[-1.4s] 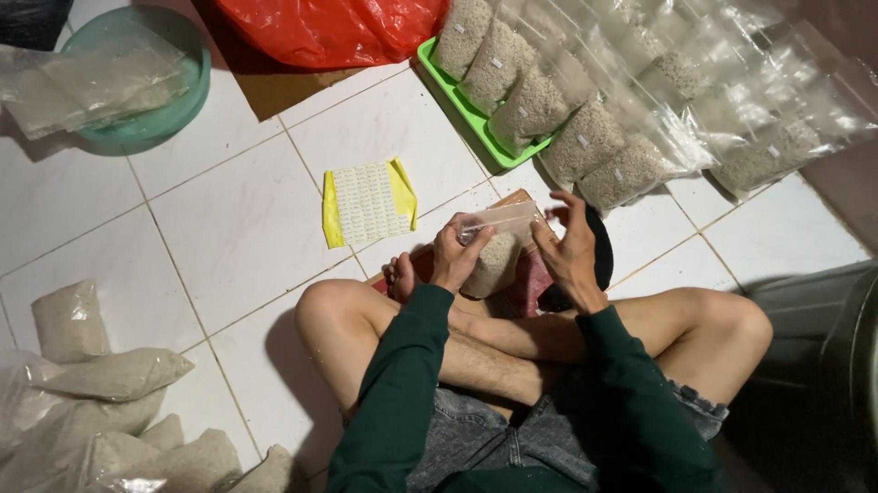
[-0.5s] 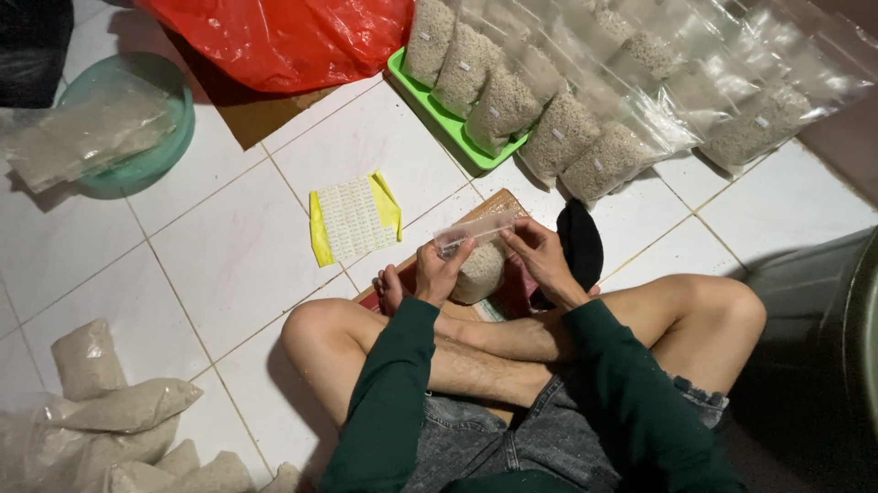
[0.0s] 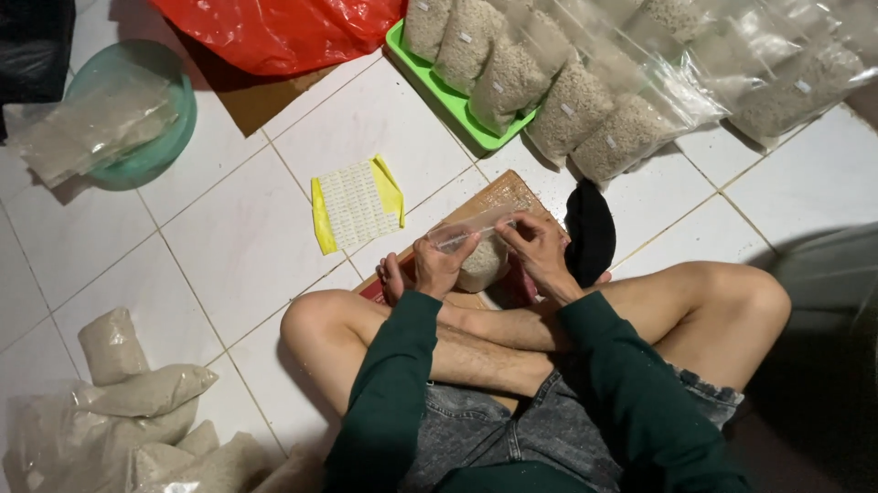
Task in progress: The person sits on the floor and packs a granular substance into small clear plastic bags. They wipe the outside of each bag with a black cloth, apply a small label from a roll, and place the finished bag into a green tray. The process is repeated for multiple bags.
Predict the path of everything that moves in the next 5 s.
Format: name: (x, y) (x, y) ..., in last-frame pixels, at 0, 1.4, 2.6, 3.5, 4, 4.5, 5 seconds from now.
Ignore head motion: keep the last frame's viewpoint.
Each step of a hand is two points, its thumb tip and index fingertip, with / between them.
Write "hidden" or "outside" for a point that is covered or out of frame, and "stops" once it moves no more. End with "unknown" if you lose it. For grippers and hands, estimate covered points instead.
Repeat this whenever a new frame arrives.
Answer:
left hand: (482, 236)/(473, 232) (480, 229)/(476, 227) (468, 224)/(463, 223) (458, 222)/(459, 221) (482, 235)/(473, 230) stops

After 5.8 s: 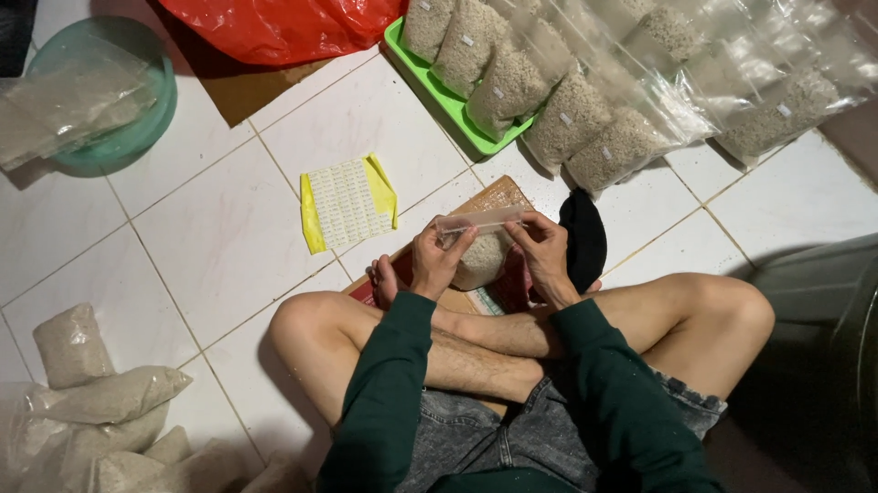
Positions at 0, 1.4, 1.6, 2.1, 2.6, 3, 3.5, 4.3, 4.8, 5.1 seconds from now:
clear zip bag of granules: (480, 253) (467, 247) (481, 221) (452, 257) (461, 250) (449, 247) (445, 228) (418, 214) (420, 214) (432, 224)
black cloth: (583, 238) (508, 244) (439, 231) (483, 207) (492, 232) (480, 238) (521, 231) (461, 241) (523, 253) (489, 219)
left hand: (481, 231)/(475, 226) (449, 217)/(446, 203) (434, 218)/(438, 210) (428, 198)/(447, 196) (462, 218)/(435, 218) (419, 217)/(440, 202) (377, 216)/(397, 183) (356, 220)/(364, 185) (342, 218)/(347, 184) (362, 218)/(375, 180)
right hand: (501, 221)/(506, 216) (518, 261)/(508, 238) (451, 277)/(427, 253) (496, 234)/(479, 206) (500, 236)/(496, 209) (489, 253)/(477, 221) (545, 238)/(535, 207) (472, 290)/(447, 266) (551, 246)/(527, 233) (514, 224)/(504, 195)

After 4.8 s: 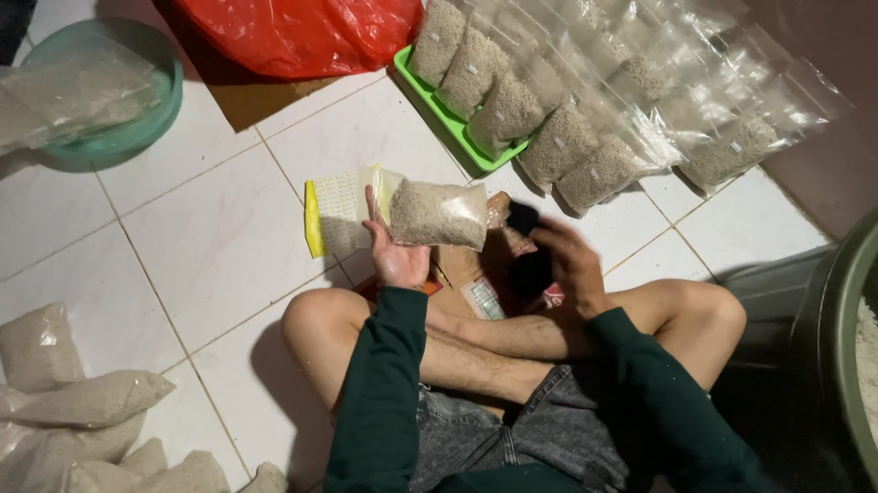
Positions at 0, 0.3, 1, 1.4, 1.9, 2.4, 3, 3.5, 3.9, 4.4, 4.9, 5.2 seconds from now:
clear zip bag of granules: (434, 214) (445, 223) (430, 213) (455, 222) (459, 234) (464, 230) (448, 220) (433, 216) (456, 220) (479, 253) (453, 230) (473, 258)
black cloth: (528, 253) (500, 218) (477, 263) (543, 228) (506, 247) (541, 236) (524, 246) (472, 277) (486, 274) (494, 307) (518, 263) (490, 214)
left hand: (360, 214)/(365, 182) (381, 213)/(394, 180) (354, 220)/(363, 185) (380, 214)/(398, 178) (401, 216)/(431, 185) (394, 213)/(420, 182) (373, 214)/(389, 180) (359, 221)/(369, 188) (385, 217)/(403, 179) (482, 283)/(467, 207) (464, 223)/(432, 200) (476, 227)/(456, 214)
right hand: (555, 245)/(534, 233) (524, 223)/(517, 196) (488, 272)/(488, 249) (559, 235)/(557, 216) (517, 244)/(499, 231) (567, 229)/(561, 208) (547, 239)/(537, 223) (496, 277)/(491, 255) (497, 238)/(513, 216) (504, 242)/(483, 257) (521, 235)/(533, 212) (486, 250)/(475, 212)

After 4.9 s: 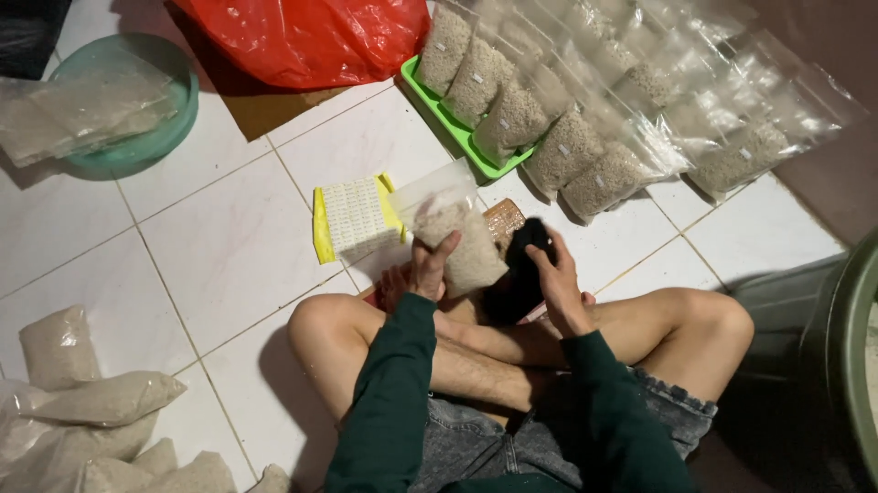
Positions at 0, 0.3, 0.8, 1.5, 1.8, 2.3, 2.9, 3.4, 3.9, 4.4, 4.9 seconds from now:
clear zip bag of granules: (457, 238) (476, 266) (476, 264) (462, 259) (446, 244) (455, 256) (446, 236) (450, 245) (439, 245) (417, 230) (428, 235)
black cloth: (521, 271) (491, 223) (497, 207) (492, 227) (501, 292) (489, 244) (458, 246) (470, 308) (490, 267) (467, 284) (449, 205)
left hand: (467, 232)/(436, 209) (479, 236)/(460, 223) (486, 241)/(466, 202) (460, 200)/(434, 205) (419, 219)/(415, 213) (412, 220)/(442, 205) (428, 214)/(437, 208) (416, 217)/(425, 213) (437, 222)/(423, 217) (403, 220)/(394, 218) (449, 244)/(445, 224)
right hand: (524, 243)/(536, 221) (488, 259)/(477, 222) (495, 219)/(487, 200) (492, 257)/(486, 226) (517, 289)/(499, 272) (501, 224)/(497, 205) (447, 312)/(441, 274) (488, 346)/(470, 322) (493, 274)/(498, 250) (474, 310)/(459, 291) (453, 240)/(445, 214)

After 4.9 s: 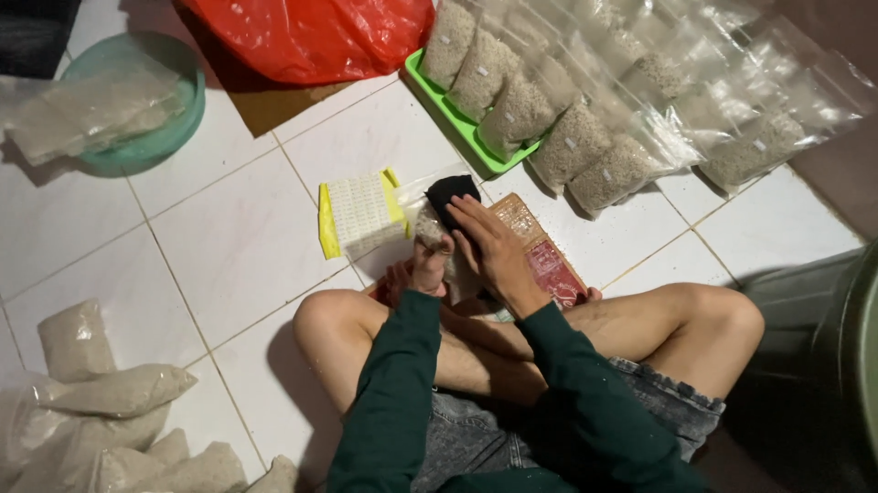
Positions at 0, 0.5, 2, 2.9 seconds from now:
clear zip bag of granules: (434, 230) (447, 235) (481, 260) (482, 263)
black cloth: (453, 200) (515, 286) (508, 222) (524, 237)
left hand: (454, 239)/(450, 219) (410, 215)/(431, 195) (490, 265)/(490, 229) (494, 276)/(479, 204)
right hand: (456, 235)/(448, 209) (536, 278)/(519, 260) (521, 219)/(503, 200) (550, 241)/(523, 215)

